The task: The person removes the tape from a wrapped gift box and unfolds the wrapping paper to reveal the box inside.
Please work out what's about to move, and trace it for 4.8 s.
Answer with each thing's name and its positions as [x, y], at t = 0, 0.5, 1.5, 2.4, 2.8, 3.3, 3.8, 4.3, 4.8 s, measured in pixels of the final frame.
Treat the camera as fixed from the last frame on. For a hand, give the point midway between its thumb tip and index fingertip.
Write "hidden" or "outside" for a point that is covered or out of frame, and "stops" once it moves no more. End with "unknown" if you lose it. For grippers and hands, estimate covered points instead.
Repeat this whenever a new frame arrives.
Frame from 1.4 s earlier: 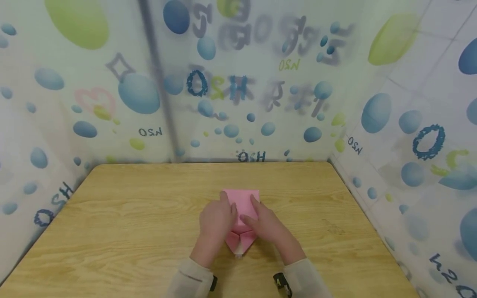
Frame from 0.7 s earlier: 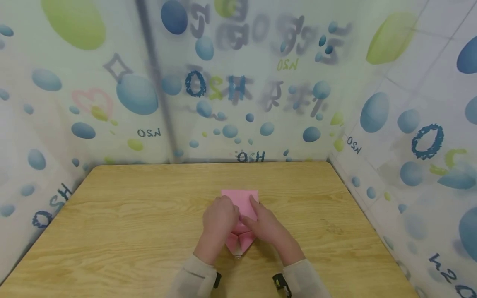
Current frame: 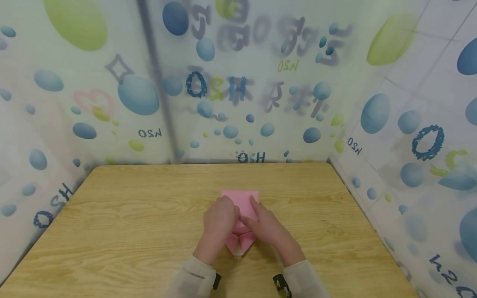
left hand: [228, 212] [226, 211] [225, 207] [226, 211] [225, 211] [223, 209] [221, 209] [218, 208] [215, 209]

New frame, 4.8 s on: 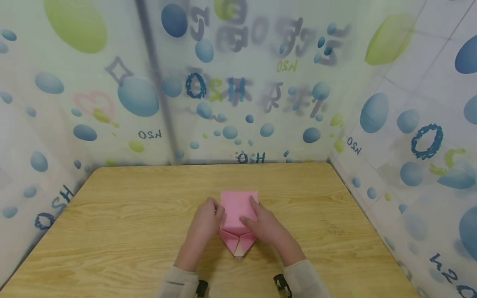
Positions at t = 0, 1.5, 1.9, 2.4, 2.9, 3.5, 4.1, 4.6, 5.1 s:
piece of clear tape: hidden [214, 210] [214, 210] [213, 210] [213, 209] [205, 209] hidden hidden hidden
left hand: [215, 210] [209, 209] [206, 208] [205, 208] [205, 213] [200, 214] [199, 212] [209, 197] [226, 190]

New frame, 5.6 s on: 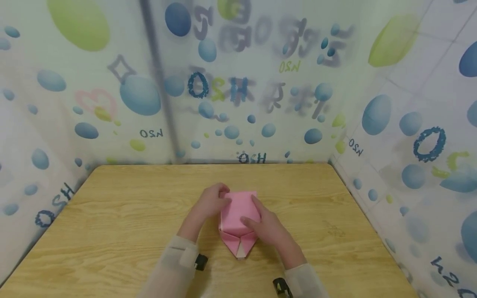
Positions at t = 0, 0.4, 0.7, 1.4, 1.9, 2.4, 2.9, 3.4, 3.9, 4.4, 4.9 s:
left hand: [226, 194] [216, 203] [215, 211] [216, 208] [222, 212] [221, 216] [220, 217] [221, 217] [220, 217] [219, 216] [216, 216]

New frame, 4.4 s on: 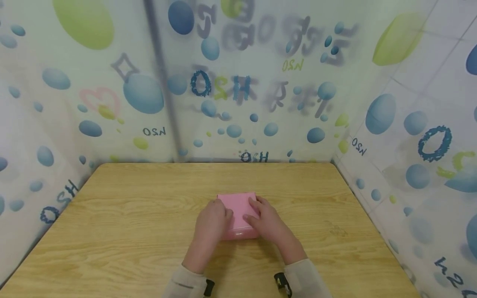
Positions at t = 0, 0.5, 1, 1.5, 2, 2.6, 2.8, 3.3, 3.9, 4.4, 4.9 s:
piece of clear tape: hidden hidden [215, 211] [211, 213] [207, 215] [193, 216] [192, 215] [188, 213] hidden hidden hidden
left hand: [221, 214] [218, 215] [211, 212] [202, 214] [197, 217] [185, 220] [184, 218] [189, 213] [215, 212] [218, 206] [218, 206]

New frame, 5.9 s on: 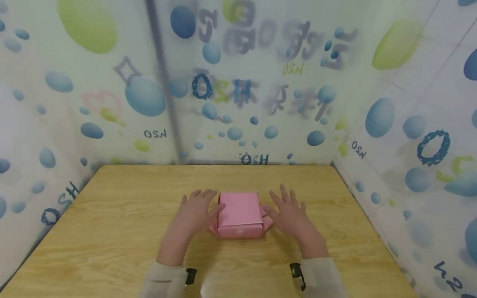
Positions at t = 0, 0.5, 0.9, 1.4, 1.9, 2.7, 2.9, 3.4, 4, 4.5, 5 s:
left hand: [215, 199] [227, 220] [222, 202] [221, 189] [218, 174] [214, 176] [213, 181] [216, 189] [217, 188] [218, 184] [219, 178]
right hand: [264, 199] [252, 211] [252, 212] [252, 205] [256, 178] [258, 180] [255, 183] [250, 182] [252, 184] [253, 181] [253, 172]

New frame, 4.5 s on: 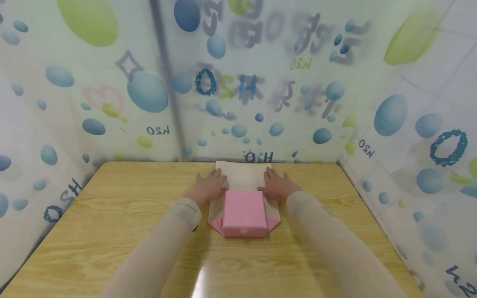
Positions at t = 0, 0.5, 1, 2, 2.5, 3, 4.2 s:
pink wrapping paper: [244, 204] [244, 204] [244, 205] [244, 205] [244, 204] [245, 205] [248, 249]
left hand: [222, 183] [223, 176] [221, 185] [227, 200] [227, 200] [227, 200] [219, 268]
right hand: [258, 180] [257, 170] [258, 185] [254, 200] [255, 199] [255, 201] [273, 263]

